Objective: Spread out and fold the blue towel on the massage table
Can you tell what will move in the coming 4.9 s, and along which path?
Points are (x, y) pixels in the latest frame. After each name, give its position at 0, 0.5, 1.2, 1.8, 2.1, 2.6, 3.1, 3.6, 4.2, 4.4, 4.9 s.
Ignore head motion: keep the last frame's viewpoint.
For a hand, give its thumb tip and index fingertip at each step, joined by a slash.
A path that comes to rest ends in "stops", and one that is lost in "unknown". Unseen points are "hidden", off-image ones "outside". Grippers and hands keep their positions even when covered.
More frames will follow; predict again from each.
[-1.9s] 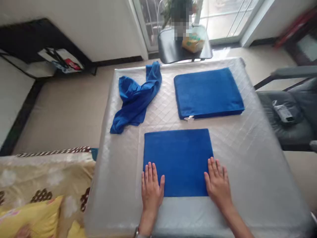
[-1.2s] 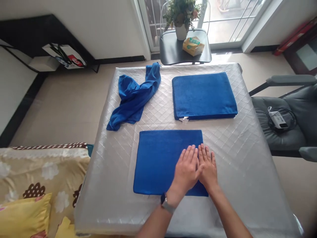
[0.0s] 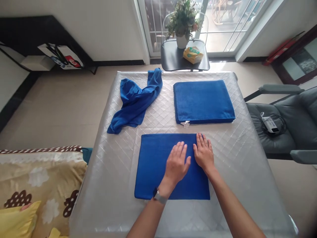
left hand: (189, 158)/(188, 145) (179, 145)/(175, 133) (181, 147)/(178, 135) (156, 147)/(150, 135) unknown

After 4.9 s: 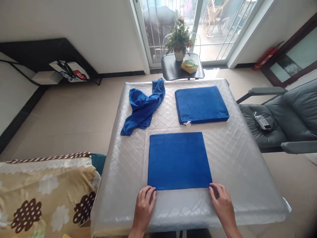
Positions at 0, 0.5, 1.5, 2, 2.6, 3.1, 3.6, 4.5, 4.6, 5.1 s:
blue towel: (178, 159) (178, 159) (178, 159) (180, 161) (187, 176) (212, 197) (249, 183) (242, 168) (238, 157) (224, 62)
left hand: (153, 194)/(156, 188) (148, 184)/(150, 183) (149, 185)/(150, 185) unknown
right hand: (210, 188)/(209, 184) (214, 183)/(213, 184) (208, 181)/(211, 183) (213, 187)/(217, 187) (243, 197)/(231, 187) outside/(274, 179) outside (291, 137)/(280, 138) (286, 127)/(276, 129) (275, 66)/(268, 67)

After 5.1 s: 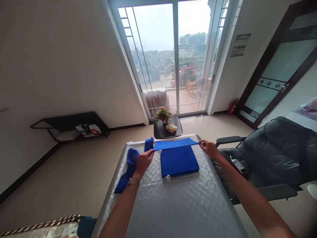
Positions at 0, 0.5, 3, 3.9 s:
blue towel: (175, 143) (178, 158) stops
blue towel: (132, 161) (132, 161) (107, 167) outside
left hand: (154, 152)/(153, 151) (162, 178)/(164, 177) (97, 147)/(100, 143) outside
right hand: (200, 144)/(198, 144) (201, 171)/(199, 171) (168, 228)/(174, 201) unknown

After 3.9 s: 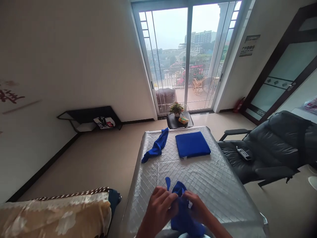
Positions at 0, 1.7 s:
blue towel: (182, 210) (191, 214)
left hand: (173, 198)/(177, 198) (132, 197)/(132, 197)

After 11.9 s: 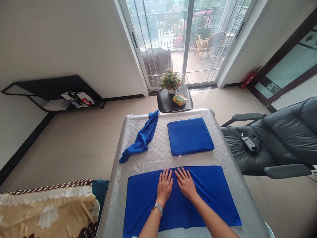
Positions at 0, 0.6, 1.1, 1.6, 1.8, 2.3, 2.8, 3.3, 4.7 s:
left hand: (170, 180)/(172, 170) (143, 182)/(140, 173) (141, 184)/(140, 174) (141, 183)/(140, 173) (140, 183)/(140, 173) (140, 183)/(140, 173) (140, 183)/(140, 173) (173, 181)/(175, 171) (140, 183)/(139, 173)
right hand: (179, 180)/(174, 172) (210, 173)/(206, 164) (210, 173)/(207, 164) (202, 174)/(202, 164) (173, 183)/(170, 173) (208, 176)/(206, 166) (212, 174)/(213, 164) (211, 174)/(213, 164) (192, 183)/(192, 173)

